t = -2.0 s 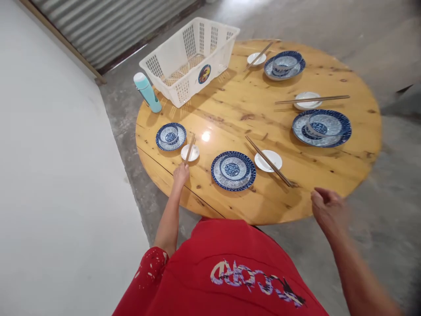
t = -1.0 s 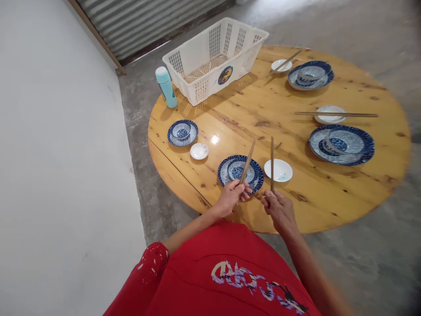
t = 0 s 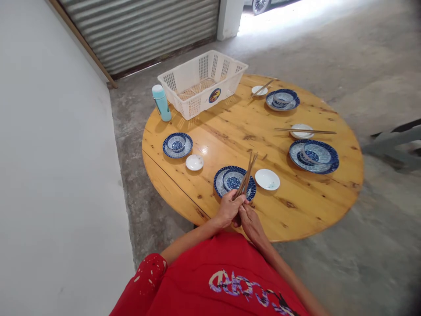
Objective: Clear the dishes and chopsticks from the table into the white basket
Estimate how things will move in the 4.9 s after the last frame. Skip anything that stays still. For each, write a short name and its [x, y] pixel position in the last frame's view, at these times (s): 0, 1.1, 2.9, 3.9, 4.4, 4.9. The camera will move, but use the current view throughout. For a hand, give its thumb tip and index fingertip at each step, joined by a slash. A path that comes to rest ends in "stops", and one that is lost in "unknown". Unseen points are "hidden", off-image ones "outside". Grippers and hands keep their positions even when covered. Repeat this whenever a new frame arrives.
pair of brown wooden chopsticks: [245, 183] [287, 217] outside [405, 132] [371, 134] [364, 111]
pair of brown wooden chopsticks: [247, 183] [290, 218] outside [402, 132] [366, 134] [359, 112]
pair of brown wooden chopsticks: [305, 131] [305, 131] [305, 131] [305, 131] [332, 119] [367, 103]
left hand: [246, 196]/[245, 200] [274, 226]/[266, 235] outside [399, 120]/[394, 132] [361, 123]/[363, 130] [368, 96]/[355, 109]
right hand: [238, 204]/[235, 211] [287, 205]/[276, 209] outside/[405, 187] [365, 130]/[346, 131] unknown

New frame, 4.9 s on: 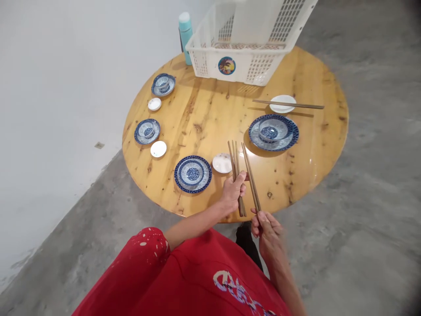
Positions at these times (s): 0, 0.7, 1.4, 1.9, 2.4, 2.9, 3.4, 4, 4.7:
pair of brown wooden chopsticks: [236, 179] [341, 198] [317, 143] [312, 126] [328, 114] [347, 95] [337, 95] [367, 89] [360, 74]
pair of brown wooden chopsticks: [238, 179] [344, 198] [320, 141] [314, 124] [328, 111] [348, 93] [338, 93] [369, 87] [362, 73]
pair of brown wooden chopsticks: [251, 180] [346, 192] [323, 138] [318, 122] [327, 109] [345, 93] [329, 95] [363, 90] [354, 77]
pair of brown wooden chopsticks: [288, 104] [288, 104] [288, 104] [292, 107] [288, 106] [321, 101] [316, 101] [359, 92] [346, 81]
left hand: [248, 170]/[246, 178] [384, 191]/[354, 199] [339, 129]/[333, 145] [328, 110]/[324, 123] [337, 94]/[326, 108] [358, 73]/[341, 92] [352, 76]/[339, 93] [380, 91]/[368, 96] [315, 122]/[333, 116]
right hand: [258, 211]/[251, 212] [375, 243]/[349, 241] [362, 170]/[358, 184] [331, 106]/[322, 104] [319, 109]/[320, 118] [382, 95]/[370, 111] [372, 104]/[352, 116] [371, 73]/[350, 95] [383, 64]/[366, 87]

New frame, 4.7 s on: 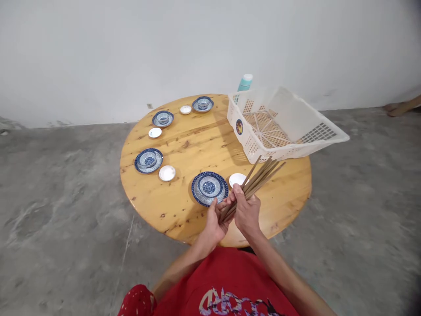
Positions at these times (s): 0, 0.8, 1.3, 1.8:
pair of brown wooden chopsticks: [249, 189] [274, 170] [278, 160] [278, 137]
pair of brown wooden chopsticks: [250, 190] [276, 170] [279, 160] [280, 137]
pair of brown wooden chopsticks: [251, 190] [276, 171] [280, 160] [280, 137]
pair of brown wooden chopsticks: [253, 191] [277, 171] [280, 161] [278, 138]
left hand: [217, 196]/[227, 203] [255, 186]/[257, 205] [288, 189]/[275, 180] [287, 174]/[273, 164]
right hand: [235, 183]/[235, 194] [271, 160]/[267, 176] [286, 146]/[277, 163] [288, 139]/[279, 142]

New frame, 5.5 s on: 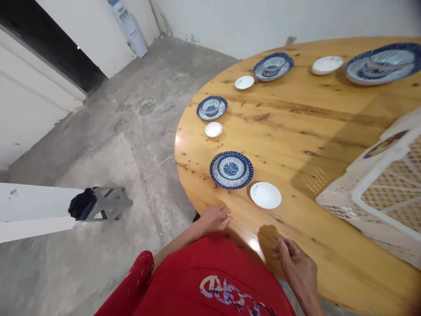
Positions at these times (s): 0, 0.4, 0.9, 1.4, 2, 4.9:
left hand: [230, 218]/[230, 214] [206, 204]/[207, 203] [185, 195]/[187, 197] [170, 207]/[173, 210] [163, 193]/[166, 194] unknown
right hand: [278, 236]/[276, 241] [234, 212]/[237, 217] [201, 209]/[204, 214] [195, 203]/[198, 207] [174, 184]/[178, 191] [210, 60]/[207, 65]

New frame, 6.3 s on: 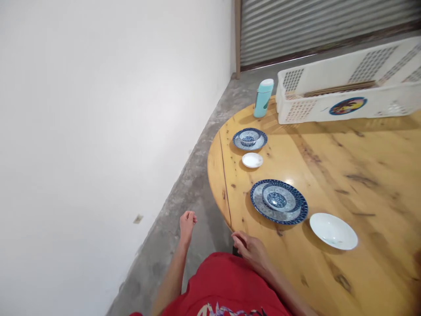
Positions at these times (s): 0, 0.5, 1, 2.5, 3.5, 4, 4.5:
blue and white patterned bowl: [249, 137] [249, 137] [251, 137] [285, 199] [284, 197] [296, 212] outside
blue and white patterned bowl: [278, 199] [278, 199] [278, 199] [278, 199] [280, 195] [293, 211] outside
left hand: [193, 213]/[196, 215] [223, 156]/[224, 159] [243, 135]/[241, 140] [274, 182]/[275, 182] [275, 183]/[274, 188] [286, 195]/[287, 197] outside
right hand: [235, 237]/[232, 242] [261, 229]/[257, 233] [260, 220]/[259, 227] [296, 208]/[300, 211] [292, 204]/[287, 207] [308, 221]/[297, 226] outside

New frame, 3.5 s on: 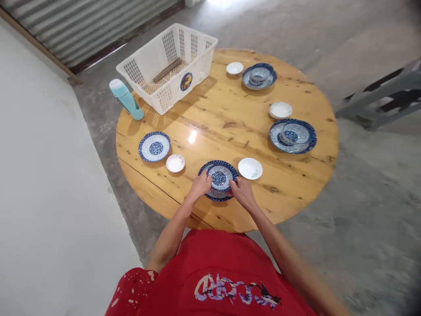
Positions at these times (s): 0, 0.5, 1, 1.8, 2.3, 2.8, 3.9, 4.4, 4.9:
blue and white patterned bowl: [220, 177] [240, 187] [352, 212] [344, 132] [307, 129] [296, 136] [291, 138] [308, 126] [377, 75]
blue and white patterned bowl: [220, 181] [242, 191] [370, 221] [363, 132] [319, 127] hidden hidden hidden hidden
blue and white patterned bowl: [293, 134] [293, 134] [293, 134] [293, 134] hidden hidden [298, 138] [315, 126] [389, 71]
left hand: [209, 176]/[211, 178] [228, 184]/[227, 181] [348, 211]/[343, 218] [344, 136]/[326, 139] [306, 134]/[294, 138] [298, 139]/[282, 137] [300, 137]/[279, 139] [312, 126]/[289, 130] [394, 68]/[359, 78]
right hand: [231, 181]/[232, 186] [255, 192]/[253, 199] [383, 221]/[377, 231] [371, 132]/[371, 140] unknown

